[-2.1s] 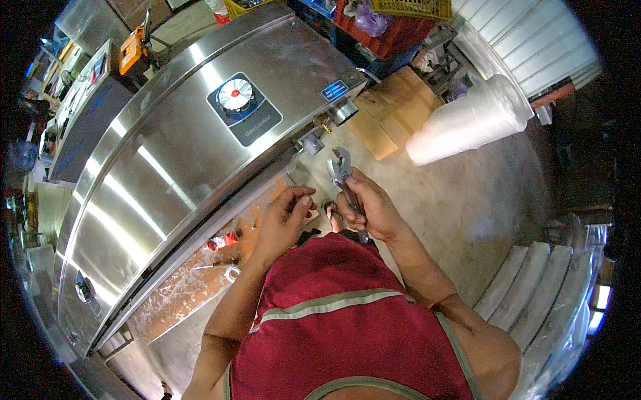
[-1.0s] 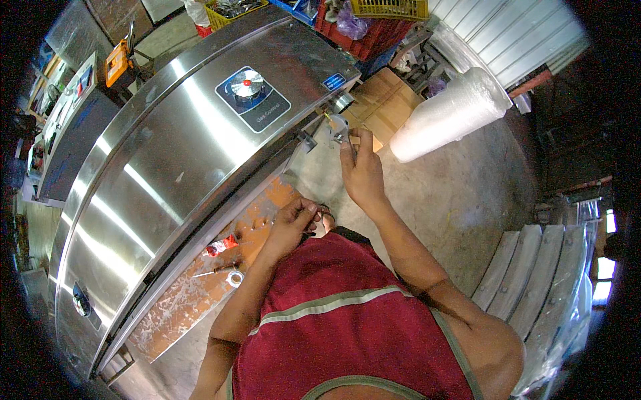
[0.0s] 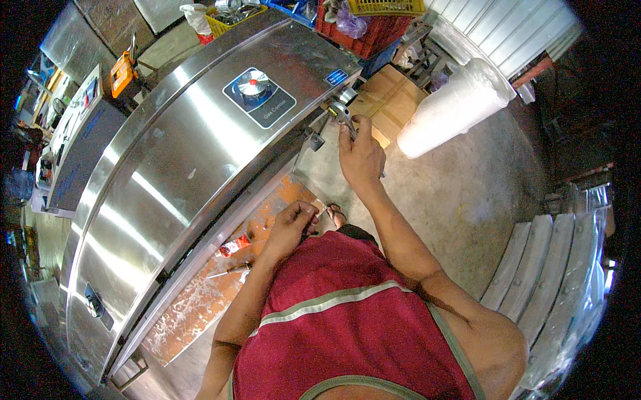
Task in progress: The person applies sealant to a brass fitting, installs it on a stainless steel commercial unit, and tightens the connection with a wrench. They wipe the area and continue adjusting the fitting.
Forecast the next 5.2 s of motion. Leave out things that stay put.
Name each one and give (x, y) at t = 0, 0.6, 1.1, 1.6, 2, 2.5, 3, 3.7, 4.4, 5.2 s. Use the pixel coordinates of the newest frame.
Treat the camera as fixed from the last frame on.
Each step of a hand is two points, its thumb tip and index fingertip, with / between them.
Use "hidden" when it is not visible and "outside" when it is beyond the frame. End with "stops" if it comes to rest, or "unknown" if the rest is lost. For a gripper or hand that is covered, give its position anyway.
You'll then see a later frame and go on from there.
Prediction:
silver adjustable wrench: (354, 134) (353, 133) (353, 132) (348, 130) (346, 130) (340, 132) (337, 131) (340, 128) (340, 128) (348, 163)
left hand: (310, 209)/(315, 213) (306, 206)/(310, 212) (304, 205)/(308, 210) (305, 205)/(309, 210) (305, 205)/(309, 211) (302, 206)/(307, 211) (296, 207)/(300, 211) (302, 206)/(306, 212) (296, 207)/(299, 213) (342, 208)/(340, 193)
right hand: (343, 127)/(356, 119) (343, 127)/(355, 119) (345, 125)/(353, 118) (341, 128)/(348, 132) (340, 129)/(345, 129) (338, 136)/(339, 128) (333, 131)/(335, 137) (334, 127)/(341, 132) (330, 125)/(335, 122) (346, 161)/(342, 159)

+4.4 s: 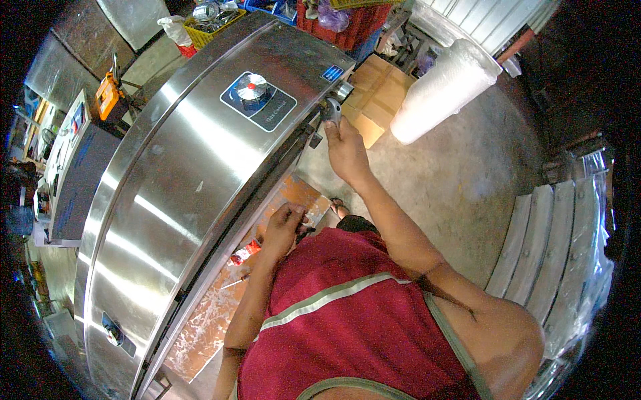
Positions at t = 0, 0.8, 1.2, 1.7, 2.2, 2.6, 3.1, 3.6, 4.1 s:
silver adjustable wrench: (335, 123) (347, 158) (339, 143) (325, 148) (318, 145) (312, 145) (308, 151) (300, 159) (300, 158)
brass hose barb fitting: (327, 106) (323, 110) (320, 112) (320, 112) (320, 112) (310, 117) (310, 119) (305, 124) (310, 120)
left hand: (301, 208)/(304, 214) (347, 203)/(343, 189) (350, 166)/(341, 165) (338, 165)/(332, 162) (333, 156)/(325, 155) (322, 148)/(317, 142) (317, 156)/(307, 157) (308, 169)/(297, 169) (306, 168)/(296, 173)
right hand: (326, 121)/(330, 118) (345, 156)/(341, 154) (333, 144)/(330, 119) (327, 147)/(319, 140) (326, 137)/(322, 137) (319, 133)/(314, 134) (315, 136)/(310, 140) (308, 146)/(302, 147) (309, 138)/(297, 145)

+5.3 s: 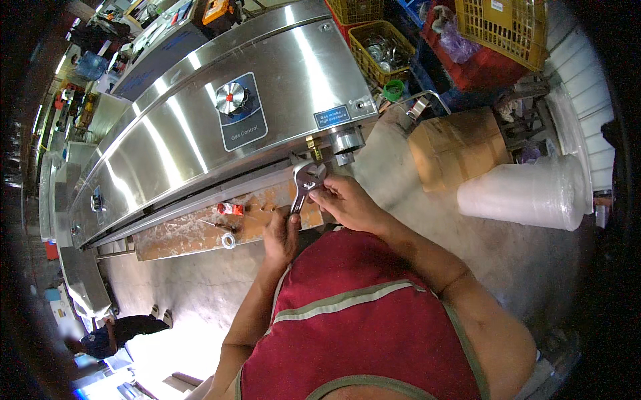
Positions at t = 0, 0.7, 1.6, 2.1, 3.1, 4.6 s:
silver adjustable wrench: (299, 196) (299, 176) (295, 175) (285, 173) (286, 196) (281, 170)
left hand: (296, 217)/(291, 210) (301, 190)/(296, 187) (292, 187)/(288, 185) (281, 188)/(275, 184) (275, 215)/(270, 213) (257, 186)/(253, 175)
right hand: (313, 193)/(310, 191) (312, 168)/(309, 180) (313, 163)/(303, 168) (303, 179)/(302, 188) (317, 183)/(315, 186) (312, 187)/(312, 192)

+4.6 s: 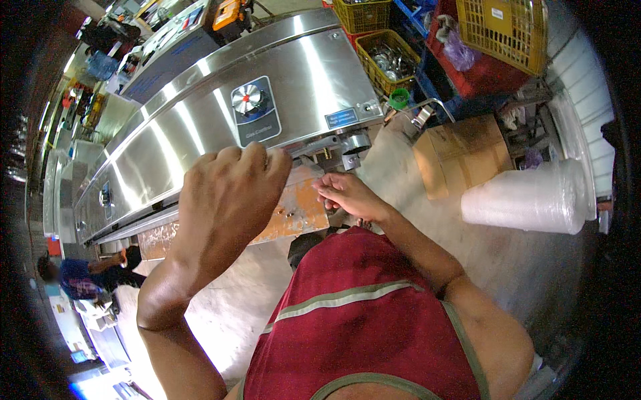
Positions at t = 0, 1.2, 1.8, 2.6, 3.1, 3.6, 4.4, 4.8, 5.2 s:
silver adjustable wrench: (290, 165) (306, 199) (313, 180) (318, 173) (314, 175) (293, 175) (287, 177) stops
brass hose barb fitting: (327, 152) (327, 152) (327, 152) (322, 152) (322, 151) (322, 154) (318, 158) stops
left hand: (268, 180)/(264, 169) (297, 215)/(292, 210) (316, 193)/(308, 186) (331, 177)/(323, 167) (316, 186)/(312, 175) (282, 199)/(279, 187) (277, 187)/(281, 181) (272, 190)/(274, 183) (274, 186)/(272, 182)
right hand: (319, 187)/(318, 193) (317, 192)/(306, 186) (320, 170)/(321, 183) (330, 160)/(327, 165) (322, 164)/(321, 179) (317, 181)/(313, 180) (347, 171)/(385, 120) (330, 161)/(375, 108) (325, 160)/(375, 111)

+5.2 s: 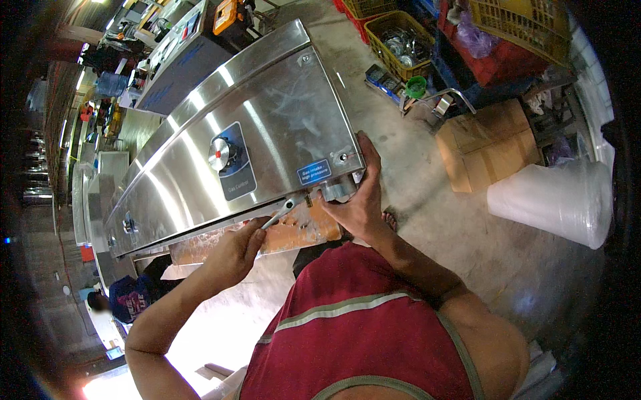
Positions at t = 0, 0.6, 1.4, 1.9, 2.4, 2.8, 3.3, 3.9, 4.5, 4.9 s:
silver adjustable wrench: (274, 218) (275, 233) (279, 205) (284, 199) (282, 203) (269, 215) (264, 216) (263, 222) stops
brass hose barb fitting: (307, 200) (306, 197) (319, 188) (320, 186) (313, 192) (303, 208) (299, 210) stops
left hand: (264, 231)/(266, 221) (261, 249)/(266, 250) (264, 217)/(260, 218) (269, 210)/(265, 209) (263, 211)/(263, 227) (260, 217)/(256, 234) (258, 221)/(251, 237) (259, 225)/(249, 239) (259, 219)/(249, 237) (258, 221)/(242, 244)
right hand: (318, 193)/(366, 140) (351, 201)/(383, 152) (365, 197)/(374, 182) (363, 198)/(372, 185) (338, 165)/(372, 130) (347, 155)/(363, 139) (349, 152)/(359, 137) (345, 157)/(361, 138) (347, 156)/(360, 139) (349, 159)/(365, 145)

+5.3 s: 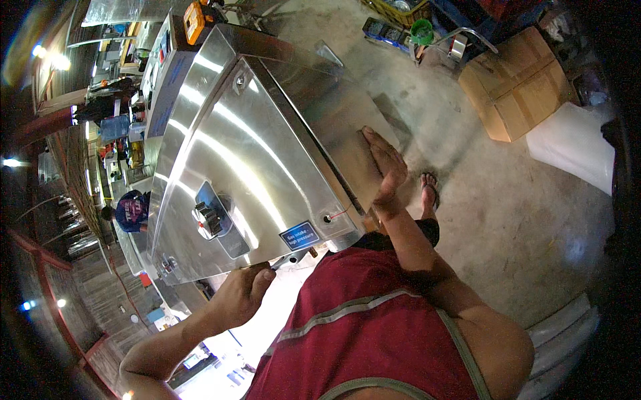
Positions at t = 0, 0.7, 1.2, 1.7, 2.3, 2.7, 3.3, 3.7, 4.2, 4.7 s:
silver adjustable wrench: (278, 265) (275, 270) (276, 270) (275, 274) (276, 274) (279, 272) (291, 262) (304, 261) (331, 282) (323, 287)
left hand: (271, 268)/(263, 286) (270, 270)/(259, 291) (272, 270)/(261, 291) (270, 273)/(263, 289) (271, 275)/(264, 288) (269, 275)/(264, 287) (287, 273)/(283, 279) (296, 276)/(295, 277) (327, 290)/(330, 293) (322, 296)/(329, 293)
right hand: (360, 162)/(368, 144) (362, 164)/(366, 145) (365, 165)/(368, 149) (373, 168)/(370, 148) (370, 170)/(367, 148) (373, 186)/(370, 147) (365, 154)/(376, 124) (410, 186)/(427, 167) (384, 237)/(392, 227) (333, 195)/(352, 179)

